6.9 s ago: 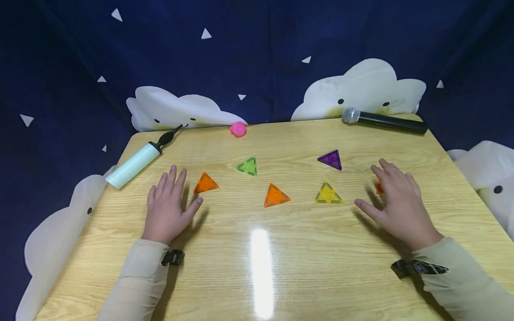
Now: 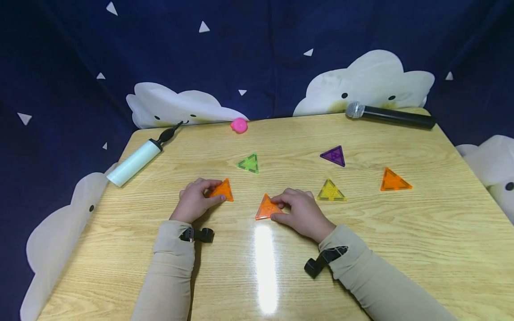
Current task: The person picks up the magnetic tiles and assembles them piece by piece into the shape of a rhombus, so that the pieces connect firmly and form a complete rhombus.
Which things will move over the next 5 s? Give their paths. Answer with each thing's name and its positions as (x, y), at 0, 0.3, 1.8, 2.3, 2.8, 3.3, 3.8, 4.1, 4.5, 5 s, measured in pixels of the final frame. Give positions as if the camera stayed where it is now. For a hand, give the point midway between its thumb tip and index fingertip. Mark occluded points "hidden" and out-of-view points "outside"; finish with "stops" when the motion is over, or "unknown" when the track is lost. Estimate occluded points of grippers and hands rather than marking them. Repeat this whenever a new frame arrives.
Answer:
orange triangular magnetic tile: (223, 191) (223, 191) (232, 194) (233, 194) (233, 195) (237, 196) stops
left hand: (226, 190) (226, 190) (235, 195) (236, 195) (236, 195) (240, 197) stops

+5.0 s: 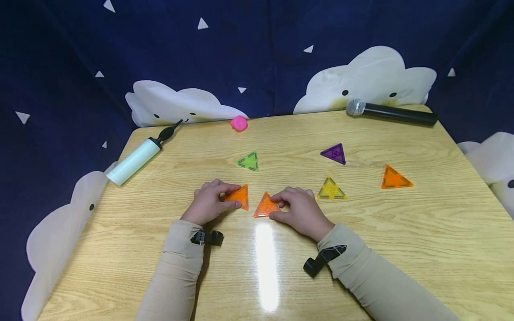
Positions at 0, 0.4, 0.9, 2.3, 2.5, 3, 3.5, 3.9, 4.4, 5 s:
orange triangular magnetic tile: (240, 196) (240, 196) (241, 198) (244, 199) (245, 199) (247, 200) (248, 200) stops
left hand: (243, 196) (243, 197) (245, 198) (247, 200) (248, 200) (250, 200) (246, 203) stops

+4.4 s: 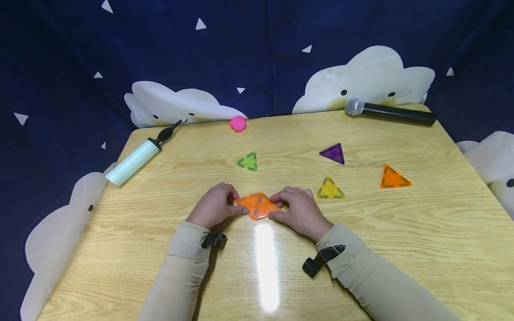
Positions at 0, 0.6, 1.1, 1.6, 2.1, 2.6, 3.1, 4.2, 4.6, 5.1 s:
green triangular magnetic tile: (249, 162) (249, 162) (249, 162) (249, 162) (249, 162) (249, 162) (249, 161) (256, 179) (262, 182) (265, 180)
right hand: (270, 208) (271, 208) (270, 207) (268, 205) (266, 190) (259, 178) (257, 177) (261, 183) (262, 180) (264, 176)

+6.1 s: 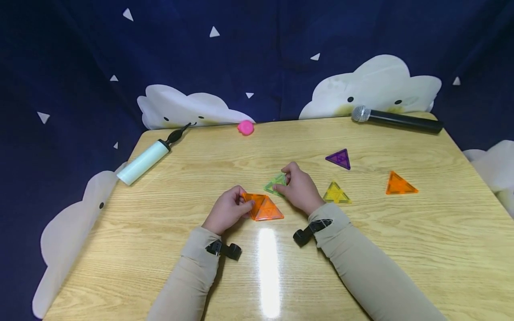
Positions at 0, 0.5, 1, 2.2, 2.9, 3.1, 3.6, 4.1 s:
green triangular magnetic tile: (277, 185) (283, 190) (283, 196) (282, 198) (280, 197) stops
right hand: (280, 179) (282, 186) (281, 191) (278, 194) (282, 195) (281, 204) stops

